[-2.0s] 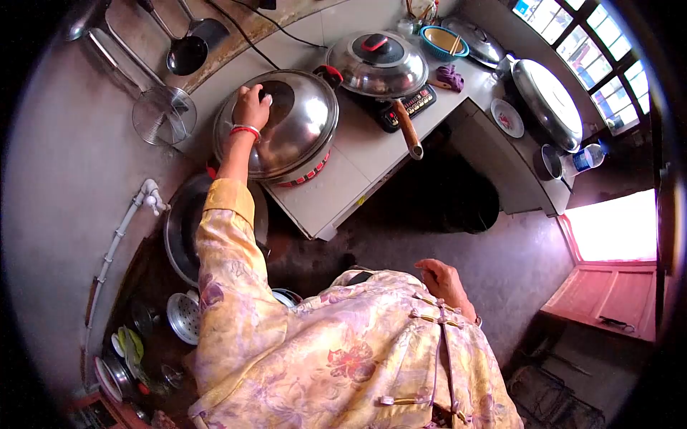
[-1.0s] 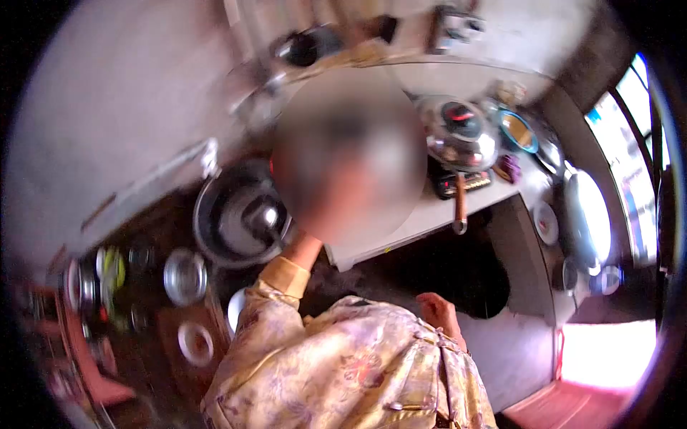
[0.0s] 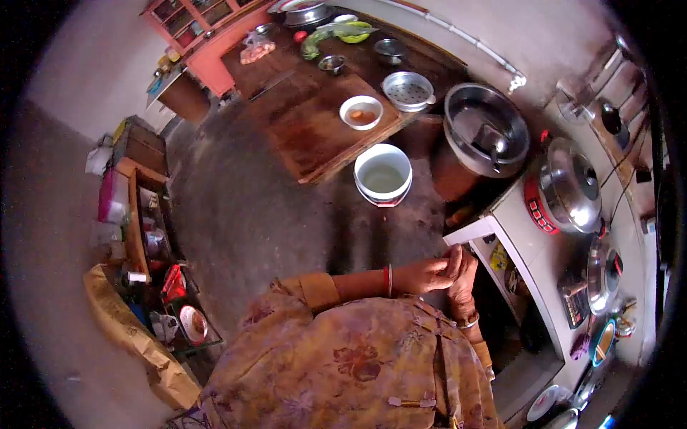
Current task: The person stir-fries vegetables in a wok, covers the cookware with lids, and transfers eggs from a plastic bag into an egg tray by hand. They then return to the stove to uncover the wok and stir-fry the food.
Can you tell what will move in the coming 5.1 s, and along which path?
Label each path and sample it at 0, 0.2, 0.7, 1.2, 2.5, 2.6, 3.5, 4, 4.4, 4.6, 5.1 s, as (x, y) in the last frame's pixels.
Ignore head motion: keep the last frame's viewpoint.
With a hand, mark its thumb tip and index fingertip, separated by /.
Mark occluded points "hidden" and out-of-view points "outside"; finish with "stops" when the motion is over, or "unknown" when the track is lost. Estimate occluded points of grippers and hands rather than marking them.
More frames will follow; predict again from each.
left hand: (446, 292)/(456, 282) (401, 276)/(405, 277) (225, 237)/(231, 245) (179, 221)/(185, 222) (131, 151)/(134, 151) (131, 148)/(134, 149) (113, 142)/(115, 142) (111, 134)/(113, 133) (116, 140)/(119, 141) (116, 140)/(119, 140) (111, 136)/(112, 135)
right hand: (455, 245)/(446, 256) (405, 237)/(396, 249) (233, 236)/(234, 233) (180, 219)/(179, 218) (140, 140)/(141, 141) (139, 134)/(140, 136) (122, 125)/(123, 128) (122, 116)/(123, 118) (123, 113)/(123, 114) (121, 113)/(122, 115) (115, 124)/(115, 125)

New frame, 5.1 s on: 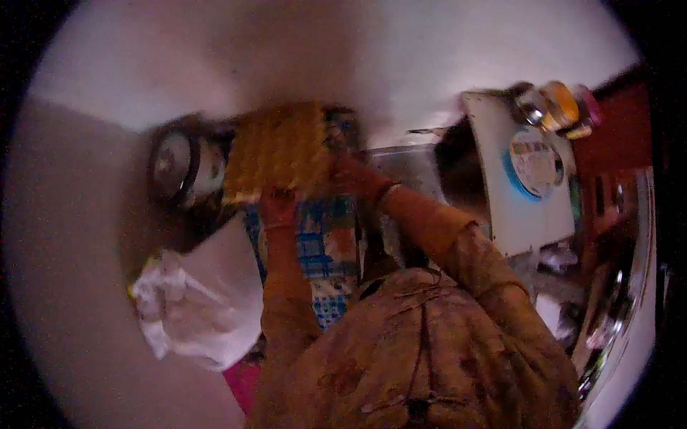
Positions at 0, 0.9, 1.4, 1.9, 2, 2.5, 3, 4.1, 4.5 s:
yellow egg tray: (277, 152) (372, 230) (530, 257) (564, 281) (572, 284) (575, 299) (566, 359) (544, 370) (544, 369)
clear plastic film: hidden hidden hidden (524, 297) (544, 304) (578, 283) (598, 284) (508, 273) (538, 303)
left hand: (268, 180)/(276, 177) (307, 243)/(307, 215) (431, 309)/(434, 287) (517, 296)/(517, 280) (545, 297)/(535, 293) (575, 262)/(578, 271) (624, 248)/(617, 258) (529, 259)/(526, 252) (552, 290)/(548, 287)
right hand: (330, 176)/(320, 165) (473, 292)/(481, 248) (543, 307)/(545, 282) (572, 335)/(566, 322) (571, 342)/(568, 329) (561, 362)/(563, 349) (548, 398)/(549, 389) (521, 414)/(524, 403) (520, 410)/(523, 399)

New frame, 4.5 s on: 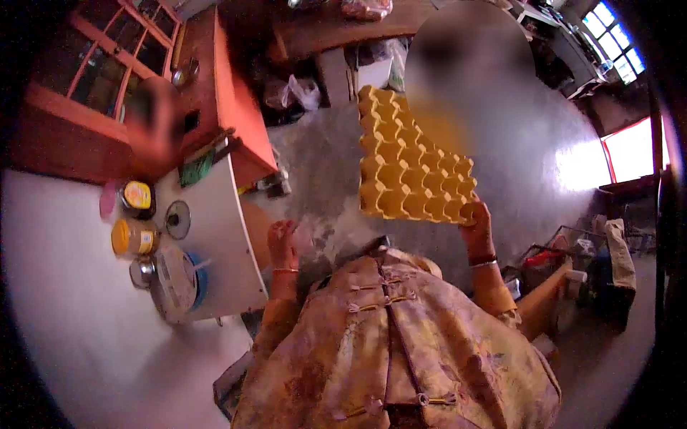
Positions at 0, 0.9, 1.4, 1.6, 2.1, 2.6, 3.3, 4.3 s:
yellow egg tray: (413, 163) (415, 156) (421, 152) (423, 152) (420, 145) (418, 143) stops
clear plastic film: (304, 236) (304, 235) (338, 194) (347, 194) hidden hidden (374, 174) (501, 99)
black-handled cleaver: hidden (427, 33) (427, 33) (427, 33) (427, 33) (489, 160) (509, 146) (509, 146)
left hand: (284, 224)/(284, 227) (307, 223)/(311, 221) (344, 181)/(351, 191) (366, 184)/(365, 192) (367, 188)/(366, 190) (369, 187)/(369, 193) (401, 160)/(398, 164) (314, 148)/(314, 131)
right hand: (476, 199)/(464, 186) (471, 208)/(461, 191) (473, 199)/(468, 183) (470, 204)/(473, 185) (477, 197)/(473, 180) (486, 201)/(496, 193) (492, 169)/(490, 163) (315, 139)/(306, 138)

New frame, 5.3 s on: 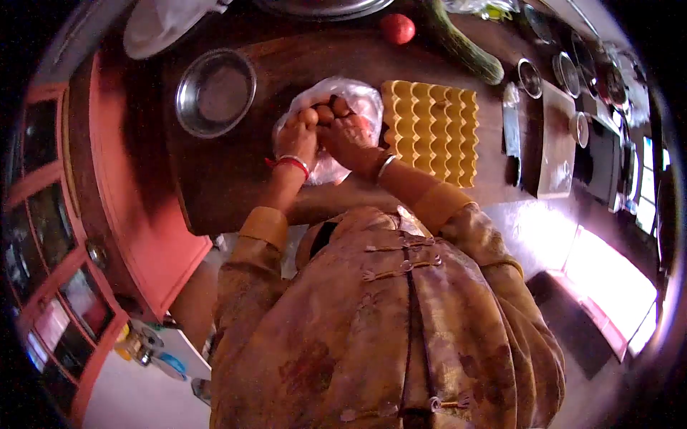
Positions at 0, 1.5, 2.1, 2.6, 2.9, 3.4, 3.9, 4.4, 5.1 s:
brown egg: hidden hidden hidden (321, 117) (417, 108) (426, 102) (433, 97) (437, 93) (437, 93)
left hand: (313, 123)/(317, 121) (421, 96)/(427, 85) (318, 106)/(320, 113) (337, 123)/(329, 107) (426, 118)/(425, 98) (441, 93)/(448, 86) (435, 103)/(438, 94) (341, 119)/(337, 114) (361, 105)/(351, 92)
right hand: (324, 141)/(316, 123) (426, 92)/(417, 84) (338, 110)/(338, 108) (343, 121)/(336, 112) (443, 93)/(445, 82) (456, 94)/(456, 88) (453, 97)/(450, 88) (371, 128)/(361, 120) (351, 125)/(342, 103)

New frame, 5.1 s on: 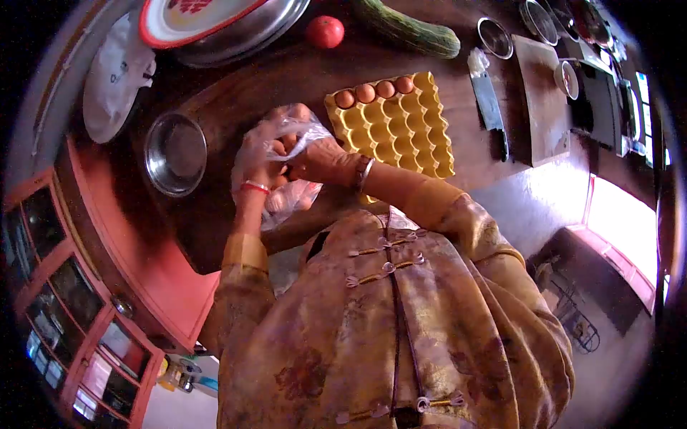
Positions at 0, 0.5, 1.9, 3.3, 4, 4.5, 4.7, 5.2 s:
brown egg: hidden (426, 100) (422, 81) stops
brown egg: hidden (352, 139) (351, 119) stops
brown egg: hidden hidden (249, 164) (374, 116) stops
left hand: (293, 140)/(283, 127) (363, 150)/(357, 125) (262, 162)/(259, 162) (381, 125)/(373, 106) (385, 111)/(376, 111) (315, 181)/(311, 173) (270, 175)/(267, 171) (267, 173)/(265, 155)
right hand: (288, 165)/(272, 147) (422, 109)/(422, 84) (311, 173)/(294, 170) (397, 107)/(398, 96) (394, 115)/(388, 102) (327, 179)/(318, 171) (283, 167)/(268, 159) (270, 174)/(265, 159)

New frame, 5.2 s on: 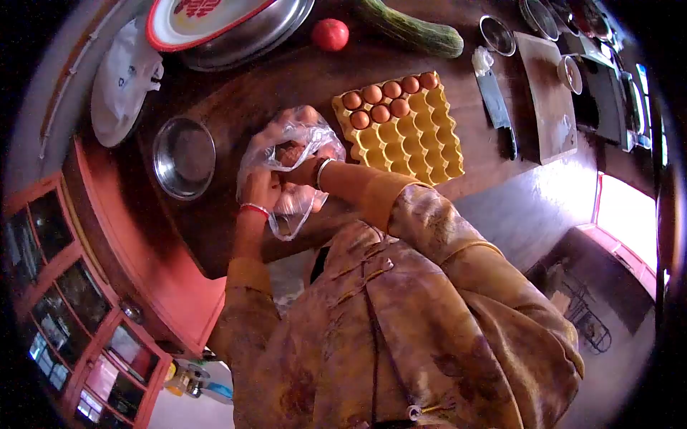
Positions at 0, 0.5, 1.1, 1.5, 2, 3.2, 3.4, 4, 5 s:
brown egg: hidden (342, 166) (382, 131) (400, 116) (417, 102) stops
brown egg: hidden hidden hidden hidden hidden (277, 185) (339, 167) (368, 146) hidden
brown egg: hidden hidden hidden hidden hidden hidden (363, 147) (401, 130) (387, 131)
left hand: (276, 175)/(274, 157) (352, 174)/(350, 149) (419, 105)/(425, 97) (424, 104)/(422, 102) (334, 172)/(326, 173) (289, 189)/(281, 173) (346, 172)/(339, 156) (379, 149)/(365, 134) (366, 147)/(370, 139)
right hand: (279, 176)/(274, 161) (377, 164)/(372, 150) (437, 102)/(438, 87) (437, 104)/(438, 90) (387, 150)/(375, 145) (290, 170)/(283, 161) (367, 156)/(357, 138) (403, 136)/(397, 120) (389, 139)/(380, 130)

